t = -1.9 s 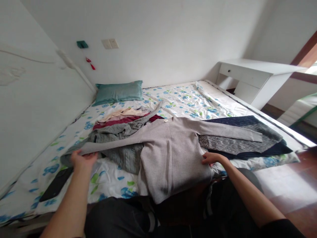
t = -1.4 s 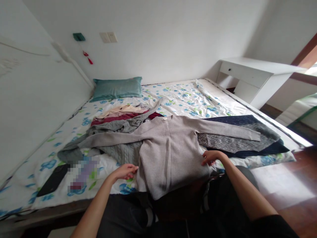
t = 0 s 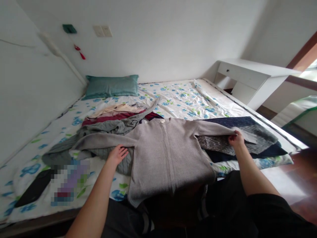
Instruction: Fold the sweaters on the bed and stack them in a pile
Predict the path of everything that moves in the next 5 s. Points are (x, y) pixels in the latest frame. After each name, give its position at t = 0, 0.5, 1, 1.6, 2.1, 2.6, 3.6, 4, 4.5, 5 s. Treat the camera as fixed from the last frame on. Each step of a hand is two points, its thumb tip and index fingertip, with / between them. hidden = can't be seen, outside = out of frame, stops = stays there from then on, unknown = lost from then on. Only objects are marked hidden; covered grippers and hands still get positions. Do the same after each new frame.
right hand: (234, 129)/(236, 133) (245, 132)/(242, 130) (247, 124)/(243, 121) (150, 151)/(147, 146) (188, 137)/(186, 135) (189, 134)/(188, 131) (185, 133)/(183, 130) (189, 128)/(187, 127) (184, 130)/(183, 130) (188, 138)/(189, 137)

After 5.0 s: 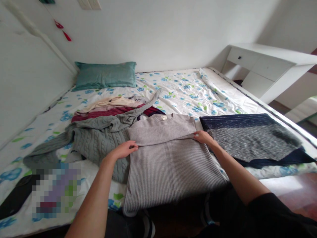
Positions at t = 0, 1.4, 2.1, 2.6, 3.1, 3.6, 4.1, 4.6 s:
right hand: (194, 138)/(194, 137) (193, 127)/(195, 124) (189, 106)/(192, 101) (203, 156)/(203, 153) (225, 179)/(222, 173) (208, 157)/(211, 157) (197, 138)/(196, 131) (195, 140)/(193, 133)

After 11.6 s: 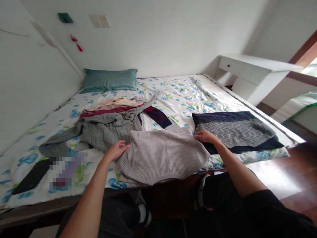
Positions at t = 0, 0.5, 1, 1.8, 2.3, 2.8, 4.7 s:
right hand: (193, 139)/(196, 139) (186, 132)/(189, 131) (183, 124)/(184, 127) (187, 133)/(190, 134) (190, 145)/(192, 143) (194, 155)/(200, 155) (197, 141)/(196, 138)

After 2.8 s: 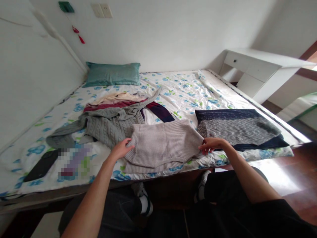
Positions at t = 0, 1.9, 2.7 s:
left hand: (133, 146)/(131, 141) (135, 144)/(133, 139) (152, 150)/(153, 150)
right hand: (196, 151)/(202, 151) (199, 137)/(198, 134) (190, 143)/(187, 143)

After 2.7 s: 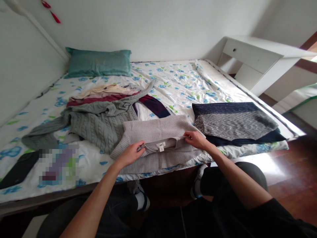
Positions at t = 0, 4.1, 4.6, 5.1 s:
light grey ribbed sweater: (158, 141) (180, 149) (237, 112) (236, 121)
right hand: (186, 140)/(184, 140) (235, 131)/(233, 132) (294, 116)/(298, 119) unknown

